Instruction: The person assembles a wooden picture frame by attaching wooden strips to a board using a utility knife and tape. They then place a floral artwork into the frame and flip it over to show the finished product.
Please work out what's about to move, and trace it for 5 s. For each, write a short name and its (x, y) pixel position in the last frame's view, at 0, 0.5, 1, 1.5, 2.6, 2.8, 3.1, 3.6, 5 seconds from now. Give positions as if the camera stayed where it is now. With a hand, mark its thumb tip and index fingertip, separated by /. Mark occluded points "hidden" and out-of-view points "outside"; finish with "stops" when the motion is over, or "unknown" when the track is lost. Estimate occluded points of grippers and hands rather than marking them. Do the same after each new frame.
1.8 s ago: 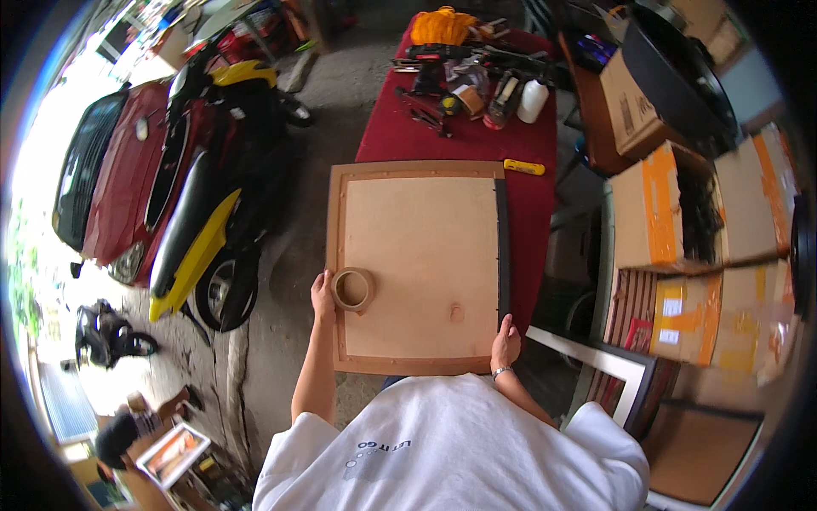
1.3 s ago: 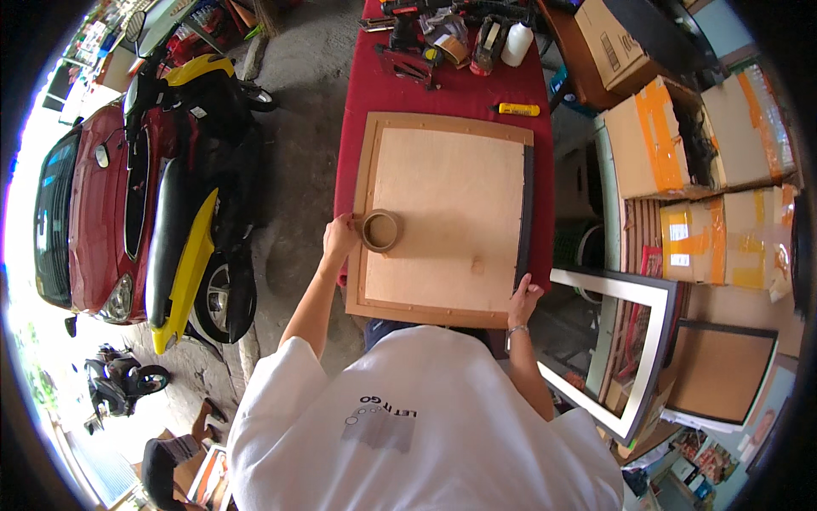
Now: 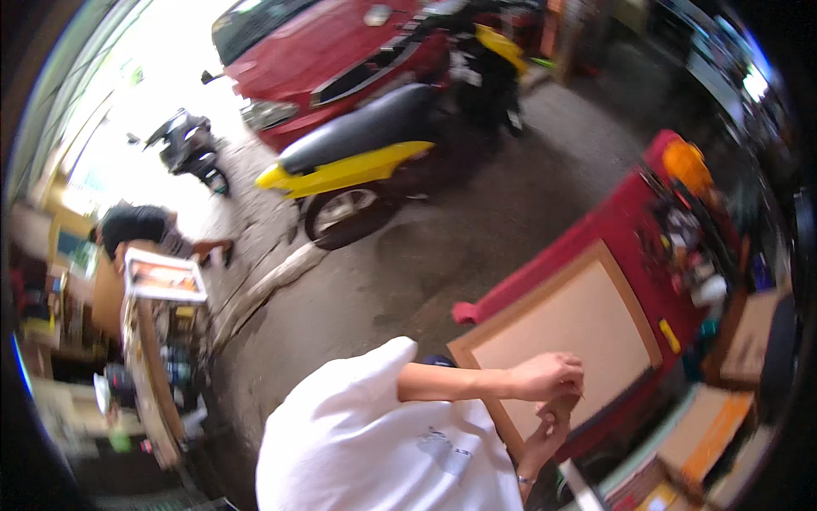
roll of brown tape: (558, 409) (580, 434) (626, 419) (637, 407) (626, 405) (623, 406) (521, 471) (500, 470) (494, 460)
left hand: (571, 393)/(575, 389) (597, 386)/(597, 385) (646, 354)/(643, 347) (658, 344)/(656, 337) (651, 358)/(661, 352) (652, 353)/(661, 350) (650, 347)/(659, 346) (653, 351)/(663, 344) (545, 433)/(578, 411)
right hand: (550, 411)/(551, 408) (517, 438)/(522, 437) (573, 430)/(572, 429) (612, 417)/(601, 416) (603, 408)/(596, 409) (601, 409)/(591, 413) (510, 467)/(500, 479) (494, 465)/(481, 477) (520, 462)/(513, 465)

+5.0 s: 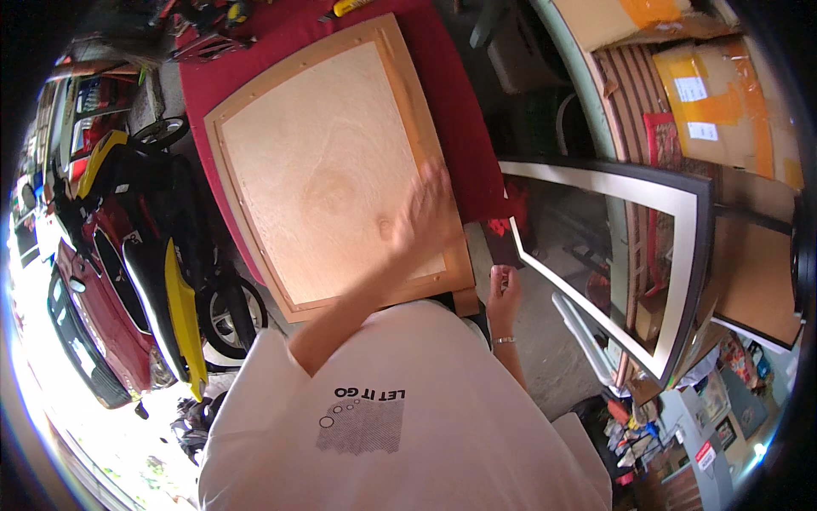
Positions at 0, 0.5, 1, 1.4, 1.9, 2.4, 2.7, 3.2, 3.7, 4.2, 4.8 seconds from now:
roll of brown tape: (466, 301) (464, 292) (463, 291) (464, 300) (465, 294) (466, 289) (464, 283) (469, 284) (466, 281) hidden hidden
yellow utility knife: (349, 5) (349, 5) (349, 5) (349, 5) (349, 5) (349, 5) (349, 5) (349, 5) (349, 5) (339, 12) (422, 225)
left hand: (459, 225)/(441, 172) (455, 279)/(452, 276) (432, 266)/(434, 261) (435, 277)/(437, 273) (433, 276)/(435, 271) (431, 272)/(436, 265) (421, 270)/(436, 260) (444, 265)/(438, 267) (449, 271)/(441, 268) (454, 270)/(438, 273) (459, 263)/(448, 265)
right hand: (488, 269)/(492, 274) (469, 245)/(484, 247) (427, 144)/(452, 145) (392, 41)/(419, 40) (387, 24)/(408, 24) (412, 92)/(432, 91) (440, 186)/(461, 188) (463, 264)/(484, 257) (429, 123)/(446, 117) (373, 1)/outside (458, 186)/(437, 170)

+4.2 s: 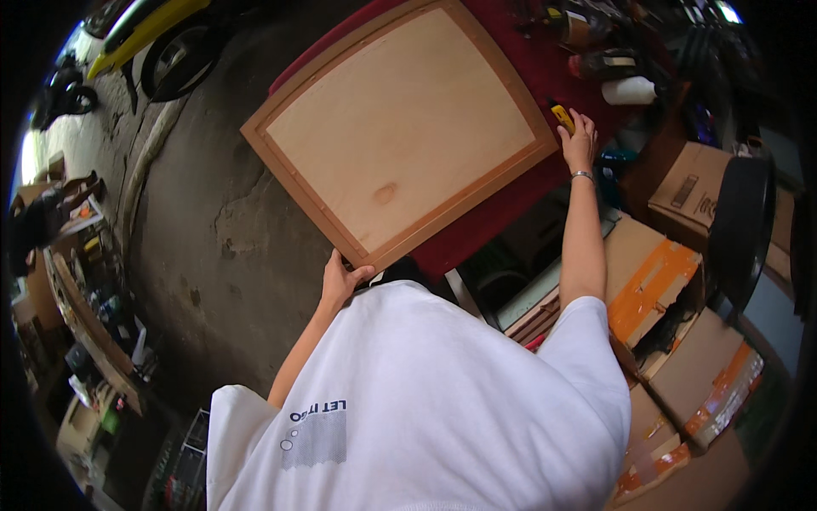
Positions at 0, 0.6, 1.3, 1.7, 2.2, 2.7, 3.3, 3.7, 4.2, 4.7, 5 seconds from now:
roll of brown tape: hidden hidden (371, 272) (369, 273) (366, 274) (362, 286) (368, 280) (345, 252) (351, 150) stops
yellow utility knife: (563, 119) (443, 237) (373, 279) (374, 279) (405, 312) (384, 267) (395, 277) (487, 248) (559, 146) (564, 128) (560, 131)
left hand: (367, 261)/(353, 247) (374, 261)/(363, 251) (370, 265)/(363, 244) (370, 264)/(363, 245) (370, 266)/(364, 244) (365, 275)/(363, 248) (376, 259)/(371, 257) (356, 243)/(347, 221) (424, 214)/(425, 193) (448, 221)/(446, 200) (447, 209)/(442, 204)
right hand: (565, 128)/(573, 116) (447, 242)/(453, 222) (379, 281)/(379, 262) (379, 281)/(380, 262) (408, 312)/(408, 293) (389, 270)/(390, 250) (401, 282)/(399, 262) (482, 246)/(494, 228) (556, 148)/(562, 133) (544, 132)/(560, 131) (541, 133)/(556, 130)

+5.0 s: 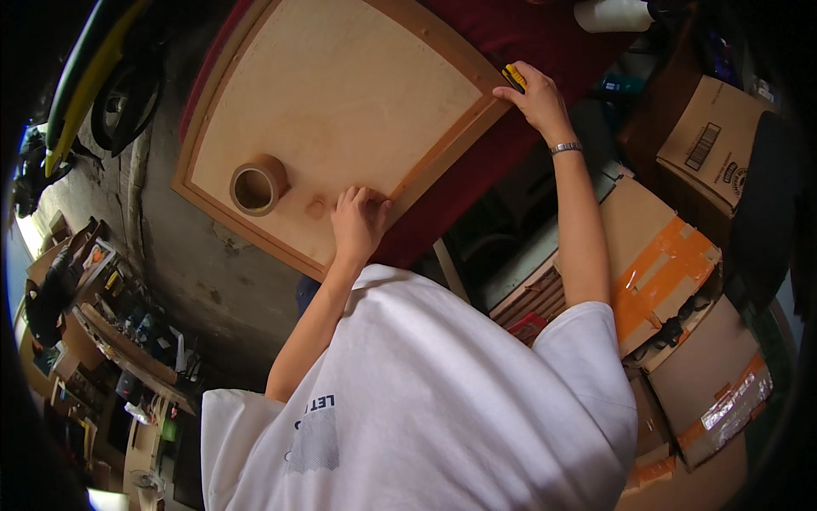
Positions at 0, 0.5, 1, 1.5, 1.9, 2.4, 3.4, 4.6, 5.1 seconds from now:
yellow utility knife: (514, 78) (517, 60) (501, 97) (507, 102) (538, 65) (547, 75) stops
left hand: (388, 205)/(380, 200) (381, 201)/(376, 198) (383, 199)/(377, 195) (384, 200)/(379, 197) (386, 203)/(382, 200) (367, 188)/(363, 183) (379, 180)/(375, 174) (376, 185)/(370, 182) (403, 183)/(393, 146)
right hand: (489, 86)/(513, 75) (497, 61)/(519, 65) (502, 103)/(501, 79) (508, 112)/(507, 87) (539, 81)/(543, 60) (513, 112)/(501, 94) (358, 272)/(348, 258) (510, 112)/(501, 89) (503, 106)/(515, 92)

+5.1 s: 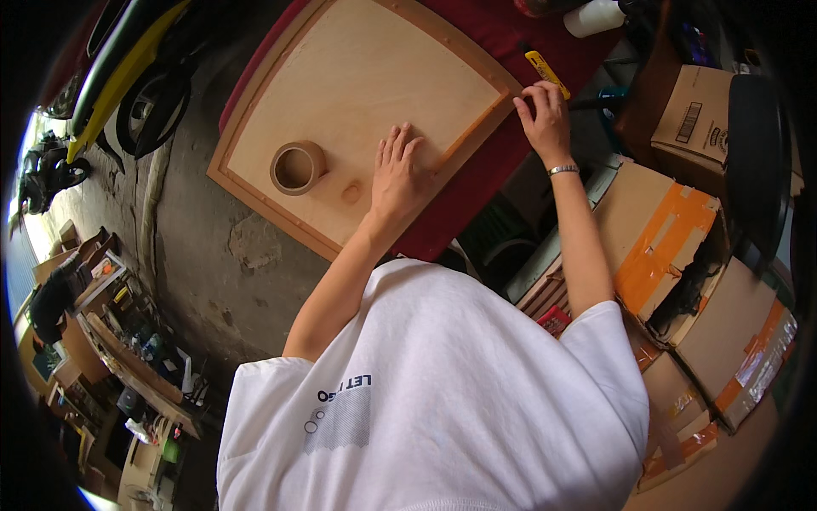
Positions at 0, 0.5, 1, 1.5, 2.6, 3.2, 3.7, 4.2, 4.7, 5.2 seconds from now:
left hand: (431, 174)/(421, 140) (425, 173)/(408, 135) (479, 113)/(463, 71) (489, 101)/(461, 57) (426, 171)/(426, 121) (395, 207)/(395, 163) (382, 216)/(389, 171) (369, 234)/(374, 186) (358, 243)/(335, 211) (363, 245)/(348, 240)
right hand: (514, 102)/(522, 90) (511, 94)/(521, 86) (508, 96)/(519, 86) (508, 97)/(518, 87) (509, 89)/(520, 82) (446, 158)/(476, 147) (448, 151)/(477, 143) (452, 148)/(481, 139) (442, 153)/(485, 148) (382, 223)/(444, 213)

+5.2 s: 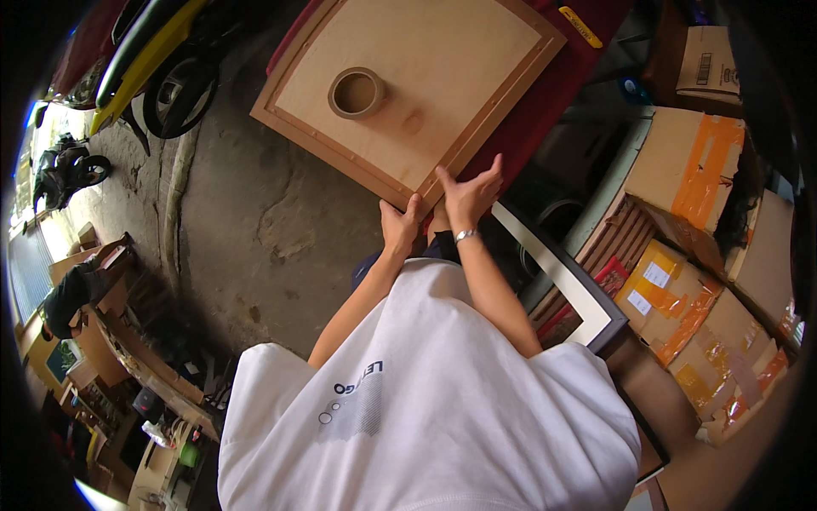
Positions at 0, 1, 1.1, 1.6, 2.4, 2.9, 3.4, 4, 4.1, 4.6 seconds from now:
wooden picture frame with floral artwork: (408, 79) (412, 78) (410, 79) (407, 80) (408, 67) (390, 70) outside outside outside outside
roll of brown tape: (357, 93) (357, 93) (357, 93) (357, 93) (356, 94) outside hidden hidden hidden hidden
left hand: (418, 193)/(399, 193) (412, 209)/(394, 206) (412, 208)/(394, 206) (409, 207)/(395, 208) (347, 167)/(361, 165) (305, 165)/(322, 164) outside (320, 160)/(350, 154) (304, 152)/(335, 145) (304, 110)/(332, 112)
right hand: (439, 166)/(503, 154) (541, 43)/(571, 57) (541, 43)/(565, 54) (544, 49)/(559, 55) (385, 118)/(372, 107) outside unknown

